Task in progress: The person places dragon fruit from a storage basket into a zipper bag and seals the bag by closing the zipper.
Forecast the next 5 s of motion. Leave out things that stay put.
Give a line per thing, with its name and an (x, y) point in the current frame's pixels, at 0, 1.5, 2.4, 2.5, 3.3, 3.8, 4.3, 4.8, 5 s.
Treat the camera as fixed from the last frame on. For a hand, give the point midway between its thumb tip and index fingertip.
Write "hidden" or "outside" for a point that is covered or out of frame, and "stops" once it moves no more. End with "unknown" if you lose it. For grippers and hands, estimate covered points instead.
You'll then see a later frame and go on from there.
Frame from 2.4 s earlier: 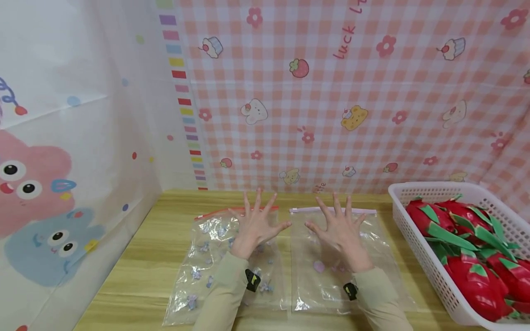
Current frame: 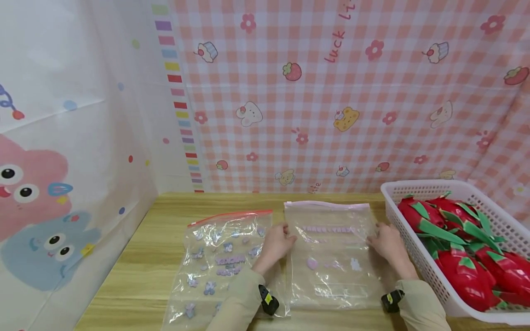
clear bag with pink zipper: (331, 254) (333, 208) (332, 200) (329, 201) (319, 218) (324, 219) (325, 222) (321, 203) (310, 194)
left hand: (290, 229) (282, 191) (297, 164) (299, 163) (303, 171) (311, 173) (306, 169) (295, 164) (297, 158)
right hand: (368, 229) (381, 192) (369, 202) (365, 206) (359, 211) (320, 172) (321, 173) (341, 171) (338, 173)

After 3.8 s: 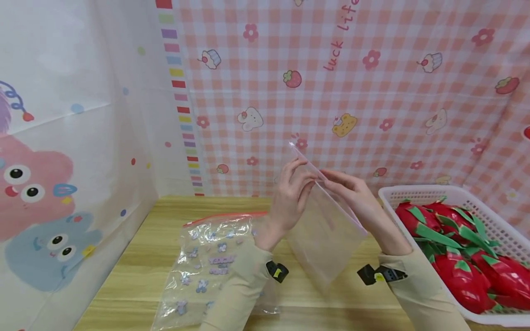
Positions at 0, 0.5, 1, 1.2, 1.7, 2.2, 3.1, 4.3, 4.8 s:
clear bag with pink zipper: (323, 221) (324, 224) (320, 205) (309, 195) (290, 212) (292, 222) (302, 224) stops
left hand: (311, 176) (305, 173) (295, 167) (297, 162) (300, 185) (282, 187) (286, 195) (303, 198) (302, 198)
right hand: (319, 175) (320, 176) (339, 174) (337, 176) (319, 198) (332, 205) (341, 209) (368, 170) (395, 192)

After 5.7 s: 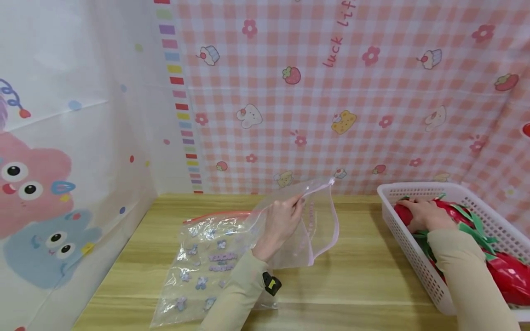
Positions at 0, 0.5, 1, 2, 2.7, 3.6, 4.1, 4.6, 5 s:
clear bag with pink zipper: (296, 224) (297, 223) (297, 222) (297, 220) (297, 220) (289, 225) (278, 225) (287, 227) (285, 223)
red toy dragon fruit: (414, 215) (414, 213) (420, 202) (405, 184) (360, 192) (327, 211) (324, 211) (325, 212) (318, 210)
right hand: (395, 215) (396, 211) (403, 197) (390, 183) (349, 191) (317, 209) (315, 206) (317, 202) (310, 203)

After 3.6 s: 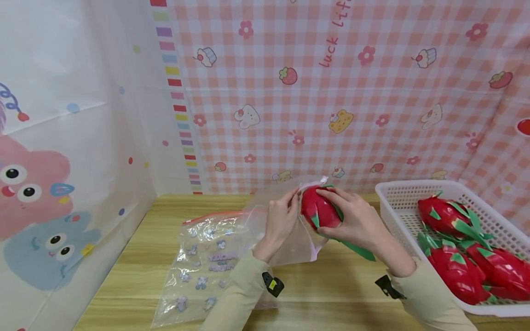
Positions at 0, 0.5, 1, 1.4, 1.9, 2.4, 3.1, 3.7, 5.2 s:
clear bag with pink zipper: (287, 224) (276, 225) (286, 226) (283, 222) (278, 223) (278, 223) (283, 225) (290, 231) (307, 216)
red toy dragon fruit: (323, 209) (320, 209) (322, 210) (315, 208) (312, 212) (311, 214) (310, 216) (298, 235) (299, 237)
left hand: (295, 189) (299, 193) (301, 196) (298, 194) (298, 195) (299, 196) (298, 197) (291, 196) (276, 178)
right hand: (315, 207) (312, 205) (315, 201) (308, 202) (303, 206) (302, 207) (302, 210) (311, 206) (337, 182)

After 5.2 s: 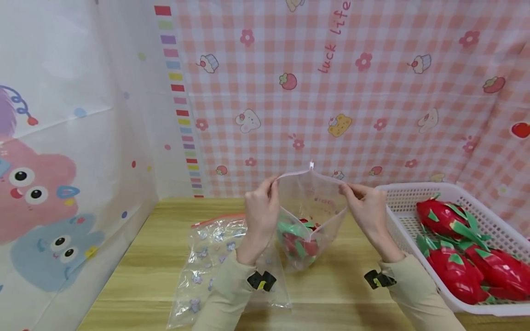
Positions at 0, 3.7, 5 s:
red toy dragon fruit: (456, 274) (451, 259) (400, 194)
left hand: (277, 179) (295, 186) (290, 186)
right hand: (336, 184) (423, 239) (387, 198)

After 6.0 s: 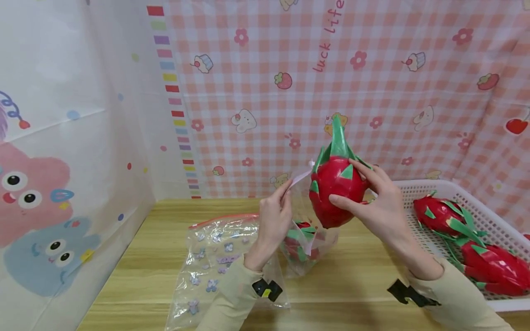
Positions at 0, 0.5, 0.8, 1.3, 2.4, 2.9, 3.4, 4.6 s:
clear bag with pink zipper: (308, 228) (298, 236) (297, 227) (298, 224) (304, 234) (299, 232) (303, 234) (304, 234)
red toy dragon fruit: (337, 188) (324, 210) (336, 226) (338, 229) (313, 196) (319, 203) (317, 201) (309, 201)
left hand: (289, 185) (289, 183) (286, 182) (283, 182) (285, 182) (276, 182) (283, 183) (283, 183)
right hand: (337, 176) (326, 187) (333, 197) (327, 204) (309, 175) (313, 181) (310, 179) (303, 183)

